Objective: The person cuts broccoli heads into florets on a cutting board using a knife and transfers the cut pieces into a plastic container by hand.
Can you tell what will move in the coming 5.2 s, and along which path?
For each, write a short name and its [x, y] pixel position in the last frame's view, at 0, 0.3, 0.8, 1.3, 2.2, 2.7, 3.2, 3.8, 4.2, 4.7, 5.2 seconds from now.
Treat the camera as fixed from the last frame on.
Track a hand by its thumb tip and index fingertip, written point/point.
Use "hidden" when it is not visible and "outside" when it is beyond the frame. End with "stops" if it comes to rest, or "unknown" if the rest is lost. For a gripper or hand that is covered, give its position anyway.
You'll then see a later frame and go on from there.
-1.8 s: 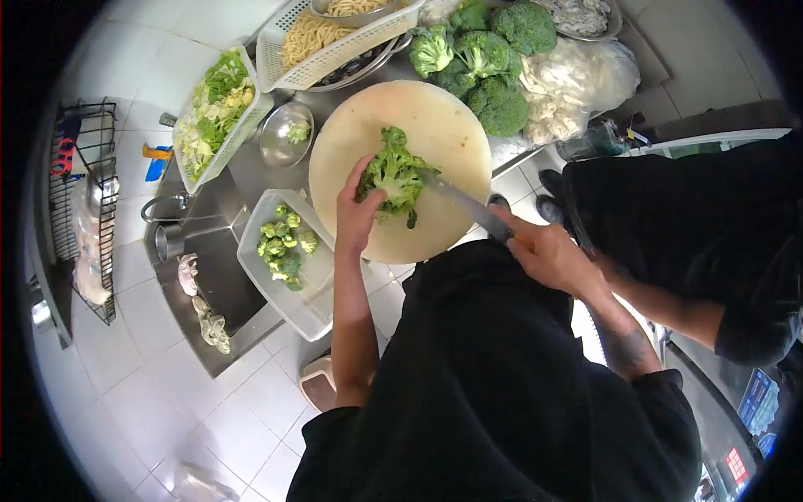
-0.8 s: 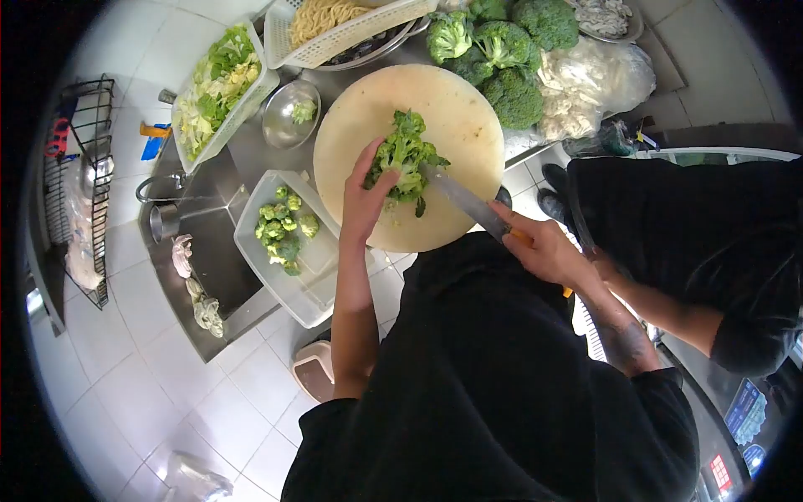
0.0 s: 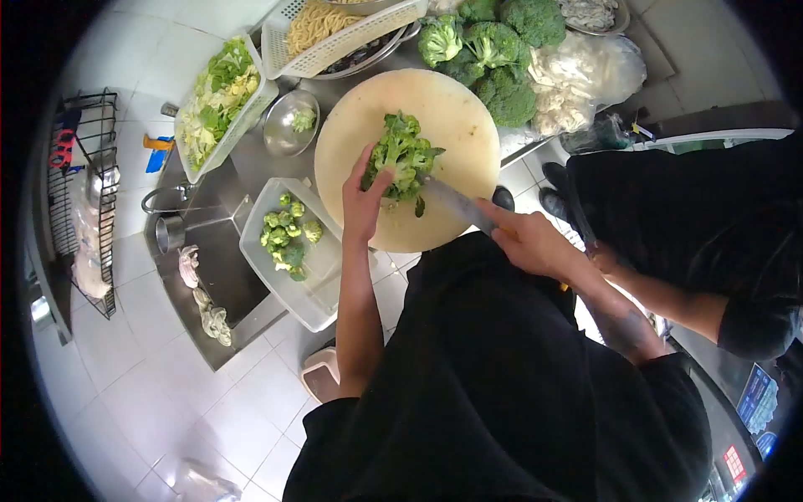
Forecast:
kitchen knife with orange handle: [469, 208] [499, 177] [478, 196] [473, 199] [474, 194] [480, 184] [483, 206] stops
left hand: [392, 174]/[377, 147] [385, 167]/[370, 142] [402, 182]/[377, 148] [411, 197]/[386, 153] [406, 192]/[380, 148] [408, 199]/[393, 177] [414, 207]/[406, 183] [412, 206]/[406, 181] [415, 207]/[410, 184] stops
right hand: [499, 234]/[479, 200] [531, 212]/[519, 175] [519, 229]/[496, 190] [513, 228]/[486, 192] [512, 222]/[487, 188] [532, 224]/[509, 179] [538, 240]/[508, 202] [536, 235]/[507, 200] [529, 231]/[498, 197] [534, 233]/[499, 197] [541, 227]/[503, 198]

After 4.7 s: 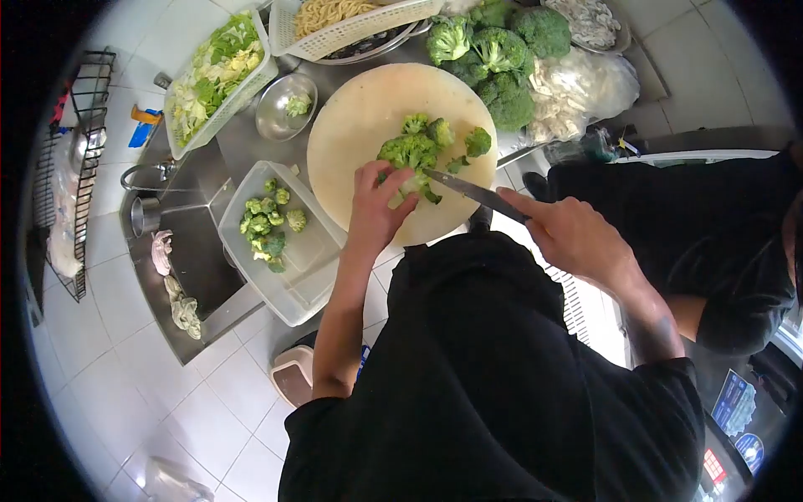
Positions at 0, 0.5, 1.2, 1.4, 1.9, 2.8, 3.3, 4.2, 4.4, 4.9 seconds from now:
kitchen knife with orange handle: [484, 197] [486, 196] [490, 159] [463, 193] [439, 190] [440, 190] [450, 184] [420, 186] [440, 189] [448, 185]
light green broccoli head: [409, 162] [409, 163] [371, 164] [376, 167] [373, 165] [375, 163] [372, 167] [373, 166] [369, 166] [383, 180]
left hand: [413, 199]/[412, 174] [414, 200]/[416, 177] [366, 197]/[361, 172] [370, 205]/[373, 183] [370, 204]/[373, 182] [367, 199]/[371, 175] [372, 197]/[373, 172] [372, 202]/[373, 182] [360, 203]/[358, 186] [363, 224]/[377, 213]
right hand: [538, 227]/[505, 191] [545, 222]/[508, 192] [544, 198]/[515, 157] [510, 221]/[480, 187] [488, 216]/[457, 184] [483, 214]/[454, 184] [499, 218]/[471, 182] [468, 215]/[438, 182] [483, 216]/[454, 182] [496, 218]/[470, 181]

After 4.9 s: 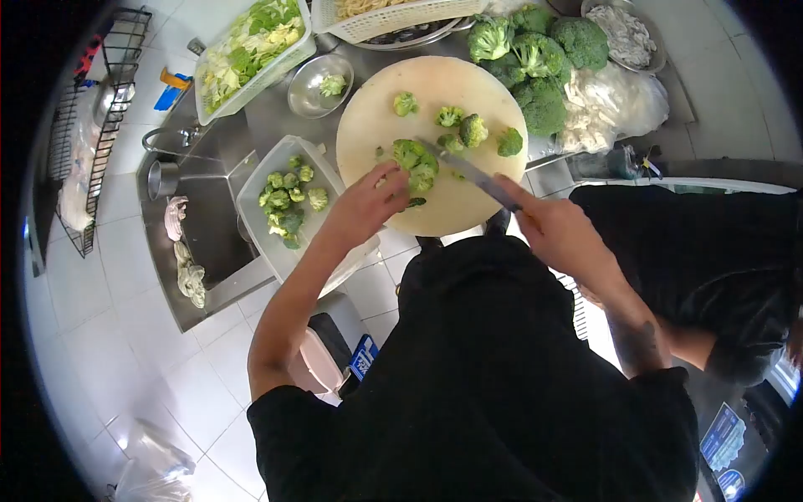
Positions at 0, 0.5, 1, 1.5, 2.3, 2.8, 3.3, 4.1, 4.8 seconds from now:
kitchen knife with orange handle: [479, 178] [447, 184] [477, 167] [447, 178] [444, 182] [457, 171] [427, 173] [417, 169] [458, 194]
light green broccoli head: [414, 167] [417, 166] [415, 166] [411, 166] [387, 154] [385, 153] [380, 156] stops
broccoli stalk piece: hidden hidden hidden hidden hidden hidden hidden [397, 179] [306, 148]
left hand: [389, 208]/[404, 198] [389, 210]/[403, 199] [387, 205]/[397, 198] [387, 204]/[396, 197] [377, 197]/[387, 185] [376, 197]/[385, 183] [384, 190]/[368, 172] [390, 190]/[378, 173] [293, 162]/[280, 151]
right hand: [523, 217]/[502, 177] [492, 211]/[464, 176] [520, 198]/[492, 162] [489, 200]/[461, 172] [487, 218]/[465, 180] [498, 207]/[473, 171] [479, 213]/[449, 174] [455, 191]/[418, 163] [514, 223]/[485, 192]

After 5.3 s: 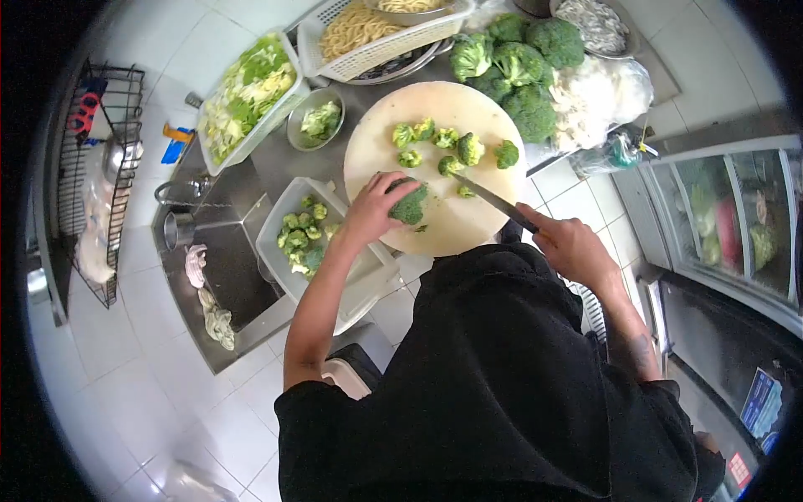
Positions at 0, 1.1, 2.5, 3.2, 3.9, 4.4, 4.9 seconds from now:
kitchen knife with orange handle: [499, 203] [457, 208] [439, 220] [454, 229] [494, 180] [538, 175] [541, 182]
light green broccoli head: [406, 201] [416, 210] [420, 218] [421, 217] hidden hidden hidden
left hand: [402, 222]/[419, 185] [412, 217]/[402, 203] [411, 229]/[404, 224] [417, 231]/[412, 229] [439, 216]/[423, 185] [306, 251]/[284, 239] [432, 183]/[446, 128]
right hand: [542, 239]/[522, 207] [503, 233]/[480, 205] [488, 247]/[462, 217] [500, 255]/[470, 225] [533, 223]/[521, 183] [564, 221]/[558, 182] [568, 226]/[562, 191]

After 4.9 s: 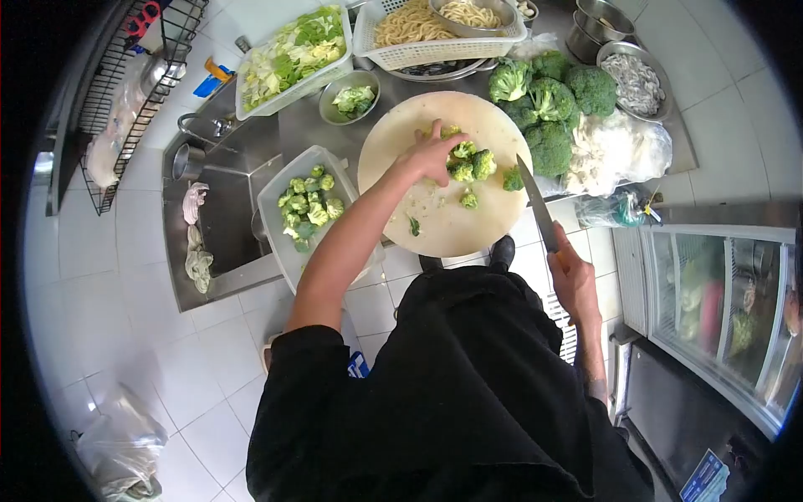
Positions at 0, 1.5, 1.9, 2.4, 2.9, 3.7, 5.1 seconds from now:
kitchen knife with orange handle: [540, 211] [548, 202] [561, 215] [565, 209] [579, 213] [526, 198] [608, 210]
dark green broccoli head: [552, 100] [552, 100] [552, 100] [552, 100] [552, 100] [552, 100] [485, 143]
bunch of cut broccoli florets: [467, 158] [467, 158] [481, 165] [324, 189] [310, 202] stops
left hand: [439, 186]/[467, 139] [461, 176]/[475, 130] [461, 181]/[490, 160] [335, 193]/[325, 163] [510, 196]/[535, 174] [357, 207]/[341, 184] [493, 144]/[470, 120]
right hand: [554, 258]/[557, 224] [562, 247]/[565, 213] [568, 257]/[574, 226] [573, 245]/[579, 214] [588, 256]/[590, 224] [545, 242]/[545, 208] [621, 247]/[622, 218]

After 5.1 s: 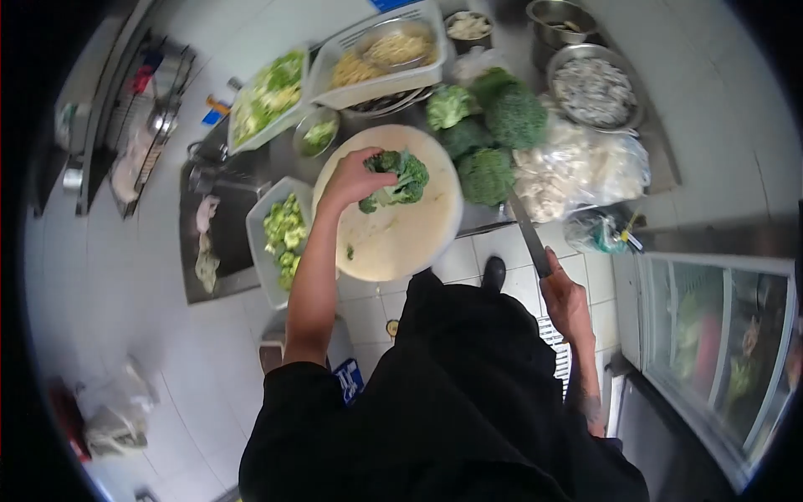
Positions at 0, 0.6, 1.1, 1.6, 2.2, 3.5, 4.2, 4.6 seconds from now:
kitchen knife with orange handle: [532, 241] [433, 228] [432, 227] [420, 194] [425, 214] [433, 223] [390, 205] [401, 223]
dark green broccoli head: [397, 178] [381, 201] [382, 199] [383, 196] [379, 194] [362, 192] [357, 196] [355, 197]
left hand: [393, 181]/[382, 157] [376, 202]/[357, 194] [376, 200]/[358, 194] [377, 197]/[362, 181] [379, 203]/[361, 178] [352, 208]/[341, 190] [355, 211]/[341, 194] [352, 213]/[337, 195]
right hand: [547, 282]/[550, 249] [464, 266]/[454, 228] [461, 267]/[450, 231] [451, 250]/[439, 207] [458, 255]/[446, 218] [472, 262]/[458, 230] [423, 253]/[409, 215] [432, 258]/[417, 224]

